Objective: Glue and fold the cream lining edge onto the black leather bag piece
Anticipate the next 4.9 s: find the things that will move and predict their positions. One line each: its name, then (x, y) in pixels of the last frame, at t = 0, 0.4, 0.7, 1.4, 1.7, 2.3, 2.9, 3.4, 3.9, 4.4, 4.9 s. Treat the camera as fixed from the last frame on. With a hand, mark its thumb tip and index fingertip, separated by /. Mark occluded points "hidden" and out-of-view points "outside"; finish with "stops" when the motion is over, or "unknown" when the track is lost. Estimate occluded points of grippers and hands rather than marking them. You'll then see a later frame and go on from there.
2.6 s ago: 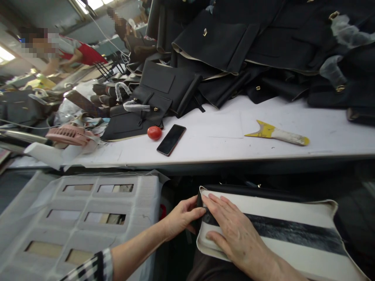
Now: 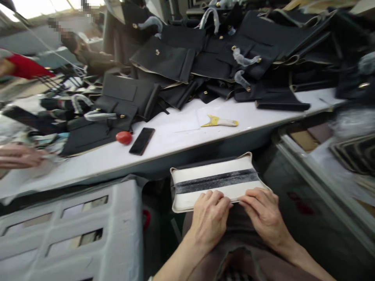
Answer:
black leather bag with cream lining panel: (216, 180) (213, 180) (212, 182) (215, 179) (217, 179) (214, 180) (210, 182) (209, 181) (209, 181) (210, 179) (206, 181)
left hand: (227, 205)/(229, 206) (225, 201)/(226, 204) (228, 197)/(227, 201) (227, 193)/(228, 194) (228, 191)/(239, 190) (232, 197)/(259, 193) (228, 194)/(246, 186) (226, 191)/(236, 192) (224, 191)/(233, 190) (202, 199)/(203, 204) (184, 206)/(186, 208)
right hand: (242, 202)/(239, 200) (237, 196)/(237, 197) (240, 194)/(241, 196) (237, 191)/(263, 171) (243, 189)/(270, 172) (263, 186)/(256, 205) (258, 191)/(256, 200) (244, 187)/(262, 176) (261, 187)/(268, 176) (227, 212)/(219, 198) (209, 215)/(201, 202)

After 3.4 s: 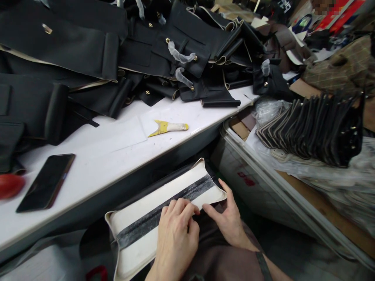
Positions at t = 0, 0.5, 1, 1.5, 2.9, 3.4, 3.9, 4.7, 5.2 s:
black leather bag with cream lining panel: (167, 212) (165, 214) (167, 213) (161, 219) hidden hidden (173, 205) (175, 210) (181, 205)
left hand: (187, 220)/(198, 217) (186, 220)/(194, 217) (158, 250)/(161, 256) (131, 278)/(135, 280) unknown
right hand: (206, 204)/(220, 182) (221, 199)/(225, 186) (193, 244)/(180, 238) (173, 262)/(156, 258) unknown

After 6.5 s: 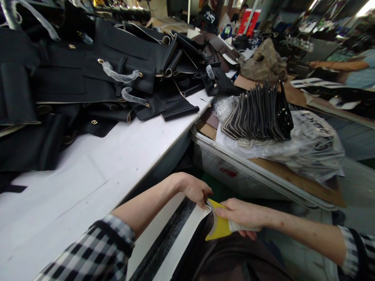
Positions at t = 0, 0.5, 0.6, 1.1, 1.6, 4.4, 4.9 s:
black leather bag with cream lining panel: (165, 242) (165, 240) (166, 238) (169, 234) (168, 237) (165, 239) (165, 239)
yellow forked scraper tool: (226, 223) (221, 227) (220, 226) (215, 227) (210, 225) hidden hidden
left hand: (206, 213)/(212, 199) (202, 211)/(212, 197) (202, 210)/(212, 196) (199, 209)/(212, 193) (197, 209)/(210, 200) (169, 185)/(176, 180) (170, 190)/(177, 184)
right hand: (216, 211)/(222, 222) (210, 210)/(214, 224) (210, 211)/(213, 225) (205, 208)/(209, 228) (203, 206)/(203, 230) unknown

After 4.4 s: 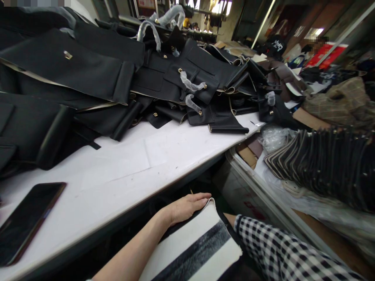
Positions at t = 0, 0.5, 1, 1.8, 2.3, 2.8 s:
black leather bag with cream lining panel: (190, 256) (191, 256) (186, 266) (185, 267) (187, 265) (190, 262)
yellow forked scraper tool: hidden hidden (207, 190) (222, 195) (220, 195) (222, 198)
left hand: (209, 200)/(211, 196) (209, 206)/(212, 202) (211, 209)/(214, 205) (211, 211)/(195, 179) (212, 209)/(216, 198) (212, 207)/(211, 208)

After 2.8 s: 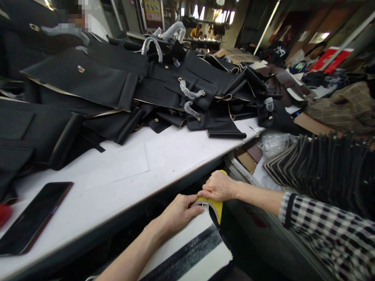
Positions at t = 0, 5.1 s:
left hand: (204, 210)/(203, 211) (204, 228)/(213, 202)

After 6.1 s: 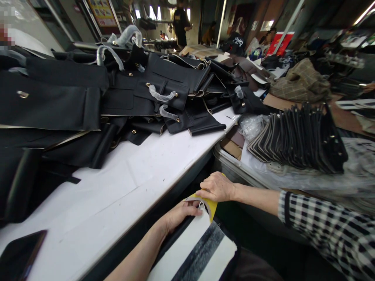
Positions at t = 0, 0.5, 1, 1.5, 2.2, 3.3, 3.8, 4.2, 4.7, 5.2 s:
black leather bag with cream lining panel: (196, 256) (198, 255) (199, 254) (200, 253) (202, 253) hidden hidden hidden (186, 266) (189, 263)
yellow forked scraper tool: (210, 202) (210, 202) (211, 203) (211, 204) (212, 204) (221, 177) (222, 179) (222, 181) (215, 212) (217, 215)
left hand: (202, 214)/(207, 205) (200, 213)/(199, 192) (202, 210)/(203, 196) stops
right hand: (197, 193)/(209, 192) (195, 195)/(206, 191) (196, 195)/(206, 191) (196, 196)/(206, 192) (197, 197)/(206, 192) (200, 203)/(209, 195) unknown

